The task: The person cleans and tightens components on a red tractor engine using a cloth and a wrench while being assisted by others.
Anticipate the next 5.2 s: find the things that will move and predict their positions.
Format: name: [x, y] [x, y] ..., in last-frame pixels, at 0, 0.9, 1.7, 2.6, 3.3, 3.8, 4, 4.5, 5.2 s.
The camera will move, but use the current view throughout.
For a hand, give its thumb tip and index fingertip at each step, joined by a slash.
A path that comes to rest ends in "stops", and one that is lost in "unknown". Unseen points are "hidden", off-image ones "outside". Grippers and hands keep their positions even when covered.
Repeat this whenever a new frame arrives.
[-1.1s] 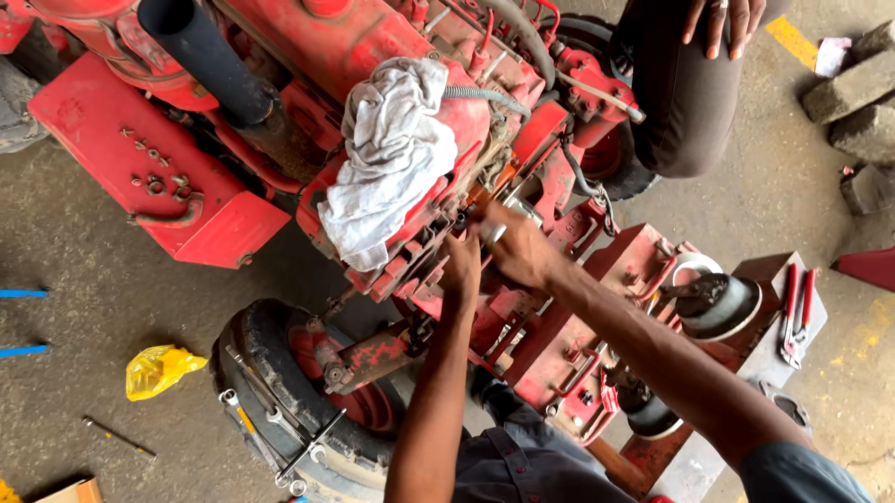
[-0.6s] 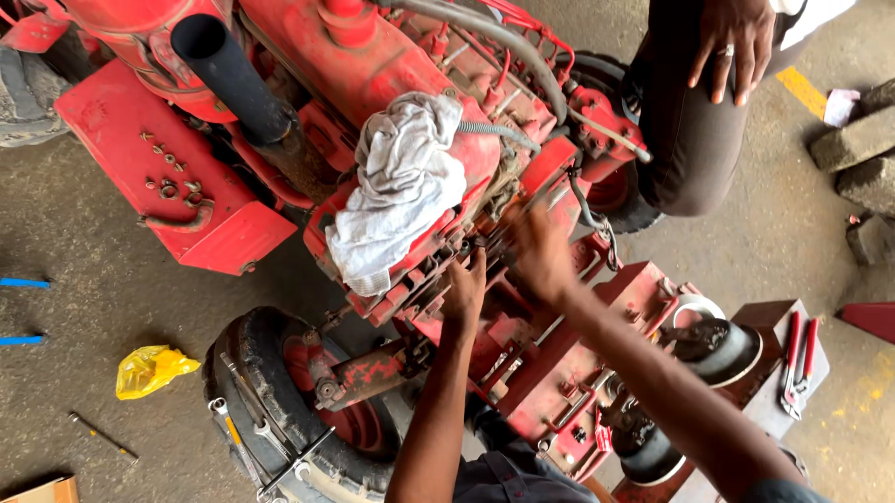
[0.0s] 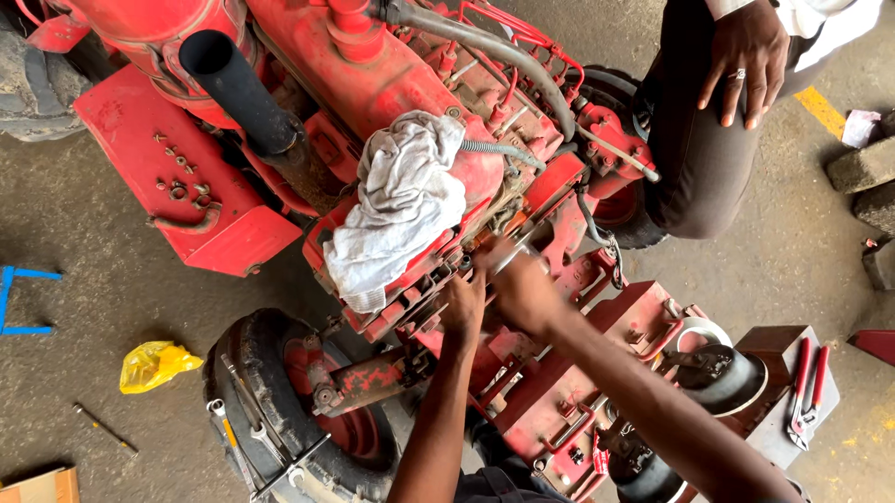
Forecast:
silver ring wrench: [503, 260] [524, 227] [492, 276] [530, 223] [534, 223] [625, 189] [529, 265] [526, 245] [516, 231]
left hand: [482, 266]/[457, 266] [487, 258]/[461, 267] [486, 264]/[472, 276] [490, 262]/[478, 259] [483, 263]/[462, 257] [462, 293]/[494, 265] [468, 294]/[485, 263] [484, 280]/[472, 266] [481, 263]/[456, 265]
right hand: [496, 267]/[491, 258] [546, 200]/[535, 215] [505, 267]/[499, 256] [544, 199]/[532, 219] [553, 200]/[543, 214] [604, 186]/[596, 189] [539, 279]/[535, 264] [511, 270]/[507, 258] [555, 216]/[551, 209]

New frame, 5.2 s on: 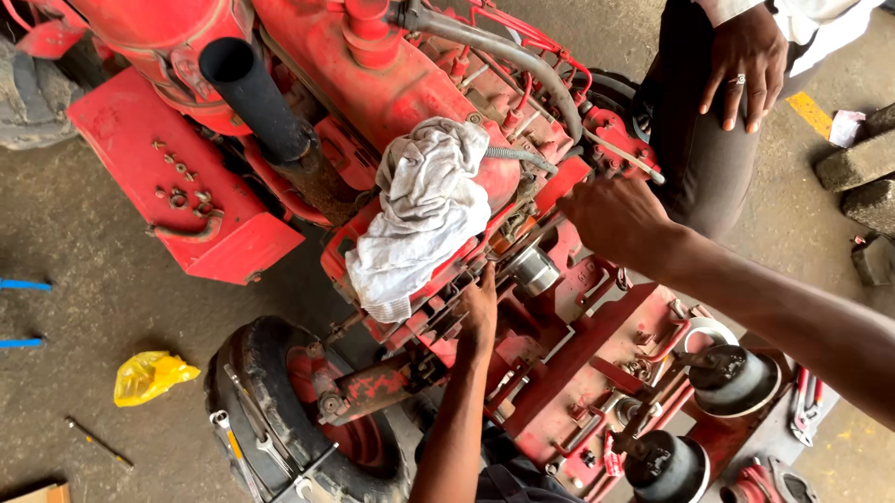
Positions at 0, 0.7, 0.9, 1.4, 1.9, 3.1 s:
silver ring wrench: [538, 232] [542, 220] [542, 227] [531, 231] [541, 228] [523, 251]
left hand: [491, 264]/[464, 266] [499, 265]/[469, 262] [493, 263]/[463, 256] [492, 264]/[471, 287] [488, 273]/[465, 273] [478, 267]/[466, 256]
right hand: [580, 217]/[575, 210] [586, 200]/[586, 192] [584, 214]/[589, 204] [527, 243]/[537, 232] [548, 227]/[542, 198] [546, 250]/[527, 253]

